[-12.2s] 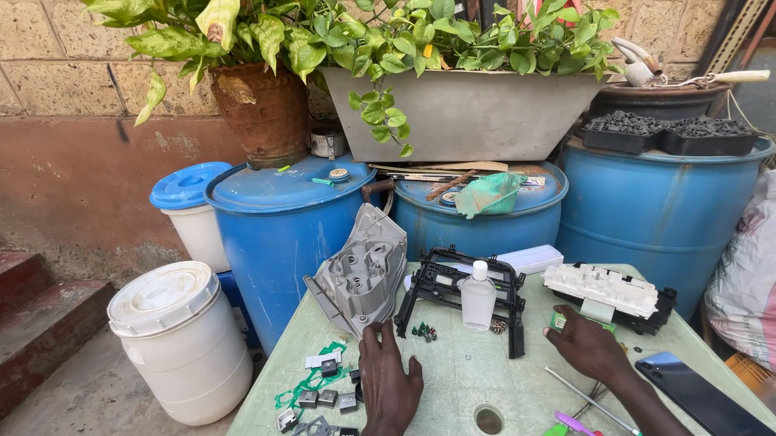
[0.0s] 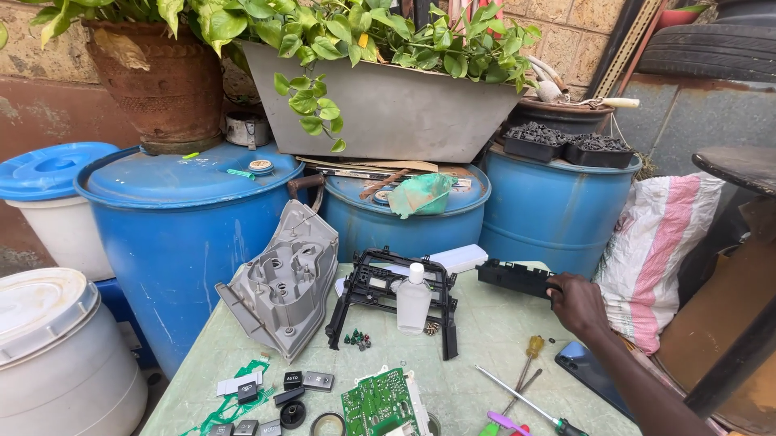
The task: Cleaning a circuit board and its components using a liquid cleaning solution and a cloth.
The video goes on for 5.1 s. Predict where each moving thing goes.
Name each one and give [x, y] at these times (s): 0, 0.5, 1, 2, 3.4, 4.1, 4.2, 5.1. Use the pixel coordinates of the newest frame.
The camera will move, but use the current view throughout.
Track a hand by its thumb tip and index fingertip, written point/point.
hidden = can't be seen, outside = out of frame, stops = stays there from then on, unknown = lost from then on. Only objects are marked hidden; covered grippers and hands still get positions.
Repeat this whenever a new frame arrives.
green circuit board assembly with ribbon-linked small board: hidden hidden [398, 435] outside outside outside outside outside
black plastic housing cover: [519, 279] [519, 291] stops
purple toothbrush: [509, 424] [509, 424] [509, 424] [509, 424] [509, 424] [509, 424] [509, 424] [544, 435]
right hand: [554, 291]/[548, 281] [551, 314]/[548, 288] outside/[500, 420] outside/[500, 435] outside outside outside outside

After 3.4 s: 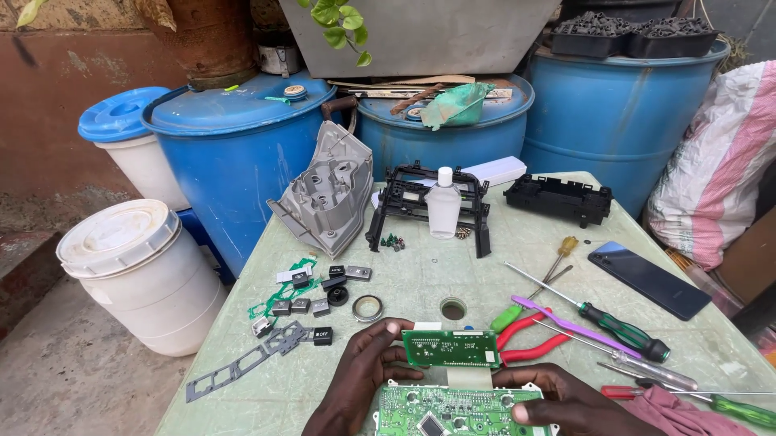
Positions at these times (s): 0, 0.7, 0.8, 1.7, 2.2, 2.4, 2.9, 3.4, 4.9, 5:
green circuit board assembly with ribbon-linked small board: [461, 409] [455, 407] [455, 407] [445, 409] [441, 424] [446, 417] [461, 408] [459, 403] stops
red-handled pliers: [524, 340] [524, 340] [524, 340] [528, 328] [532, 322] [538, 313] stops
purple toothbrush: [572, 326] [572, 326] [572, 326] [562, 312] [584, 306] stops
green and black screwdriver: [594, 316] [594, 316] [594, 316] [594, 316] [610, 307] [604, 308] stops
small tool with lime green handle: [509, 315] [509, 315] [509, 315] [519, 305] stops
left hand: [397, 325]/[415, 332] [429, 352]/[444, 340] [427, 348]/[442, 339] [417, 353]/[434, 354] [416, 352]/[433, 351] [416, 339]/[433, 336] [421, 329]/[439, 323] [416, 327]/[437, 321] [420, 332]/[438, 324] [419, 333]/[435, 315]
right hand: [516, 405]/[493, 378] [485, 388]/[485, 400] [494, 375]/[489, 391] [508, 356]/[481, 342] [529, 349]/[497, 324] [501, 339]/[482, 320] [492, 350]/[483, 321] [495, 350]/[489, 317] [497, 348]/[492, 346] [497, 346]/[493, 346]

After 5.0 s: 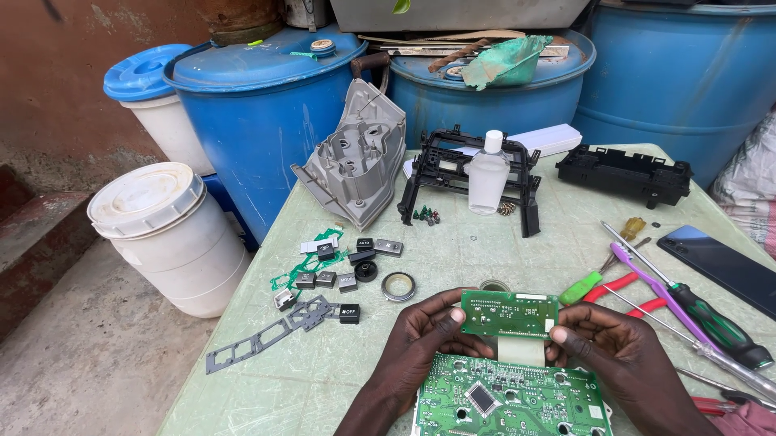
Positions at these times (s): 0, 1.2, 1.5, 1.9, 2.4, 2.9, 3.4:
left hand: [468, 313]/[484, 293] [482, 332]/[489, 318] [482, 331]/[490, 320] [479, 327]/[485, 312] [473, 320]/[475, 285] [475, 321]/[479, 287] [476, 319]/[482, 291]
right hand: [555, 333]/[548, 331] [553, 351]/[545, 334] [552, 352]/[543, 337] [553, 338]/[544, 322] [552, 334]/[540, 316] stops

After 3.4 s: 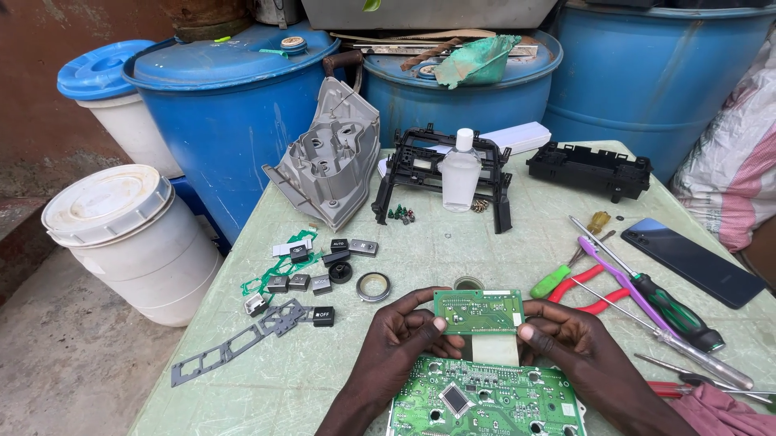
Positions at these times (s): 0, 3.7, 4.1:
pink cloth: [725, 413] outside outside
right hand: [520, 329]/[509, 311] [747, 419]/[767, 410] outside

